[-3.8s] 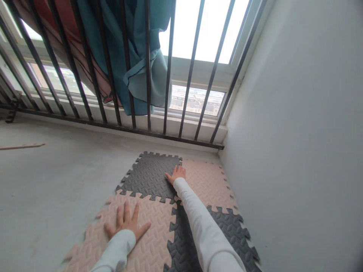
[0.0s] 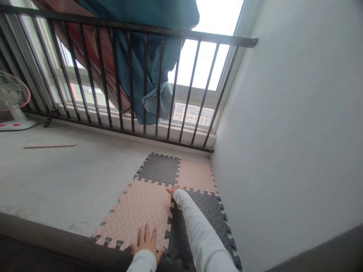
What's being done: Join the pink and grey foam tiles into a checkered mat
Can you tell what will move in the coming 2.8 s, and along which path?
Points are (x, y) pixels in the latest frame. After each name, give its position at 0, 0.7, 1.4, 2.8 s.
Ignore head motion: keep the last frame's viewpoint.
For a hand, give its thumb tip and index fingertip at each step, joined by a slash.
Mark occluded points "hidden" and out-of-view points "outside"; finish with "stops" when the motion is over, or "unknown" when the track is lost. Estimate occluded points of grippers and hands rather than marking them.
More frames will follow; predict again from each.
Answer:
pink foam tile: (139, 214) (139, 214) (139, 214) (137, 180)
left hand: (159, 249)/(155, 228) outside/(146, 255) (140, 269)/(145, 252) (138, 180)/(136, 180)

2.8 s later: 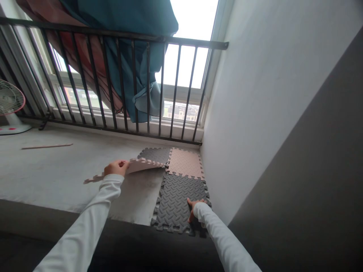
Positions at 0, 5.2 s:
pink foam tile: (130, 168) (123, 201)
grey foam tile: (155, 156) (182, 201)
left hand: (128, 161)/(127, 162) (121, 233)/(123, 228)
right hand: (188, 222)/(186, 198) (187, 213)/(190, 205)

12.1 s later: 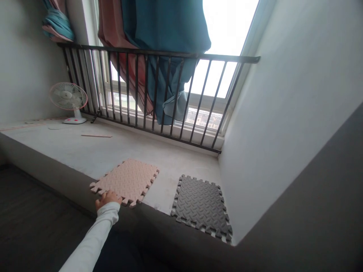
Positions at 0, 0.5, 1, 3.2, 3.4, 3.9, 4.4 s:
grey foam tile: (200, 205) (200, 205) (199, 204) hidden (123, 181) (134, 182) (197, 205)
left hand: (120, 197)/(116, 198) (153, 221)/(155, 215) (162, 246)/(167, 245) (157, 253)/(164, 245) (156, 251)/(163, 243) (154, 249)/(161, 248) (161, 247)/(167, 248)

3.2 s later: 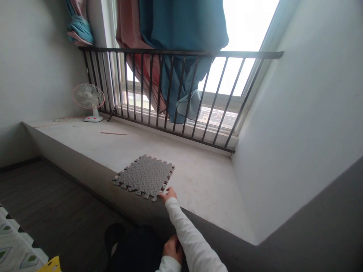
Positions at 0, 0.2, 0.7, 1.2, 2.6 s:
grey foam tile: hidden (145, 176) (154, 177) (215, 203) (216, 201)

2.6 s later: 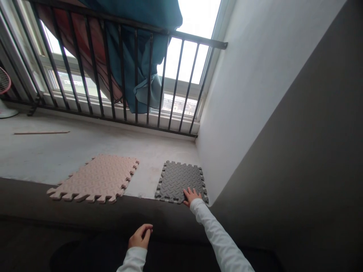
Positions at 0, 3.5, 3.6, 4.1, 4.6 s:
pink foam tile: (99, 178) hidden (97, 165) (140, 173) (143, 175)
right hand: (184, 203)/(183, 190) (191, 194)/(188, 184) stops

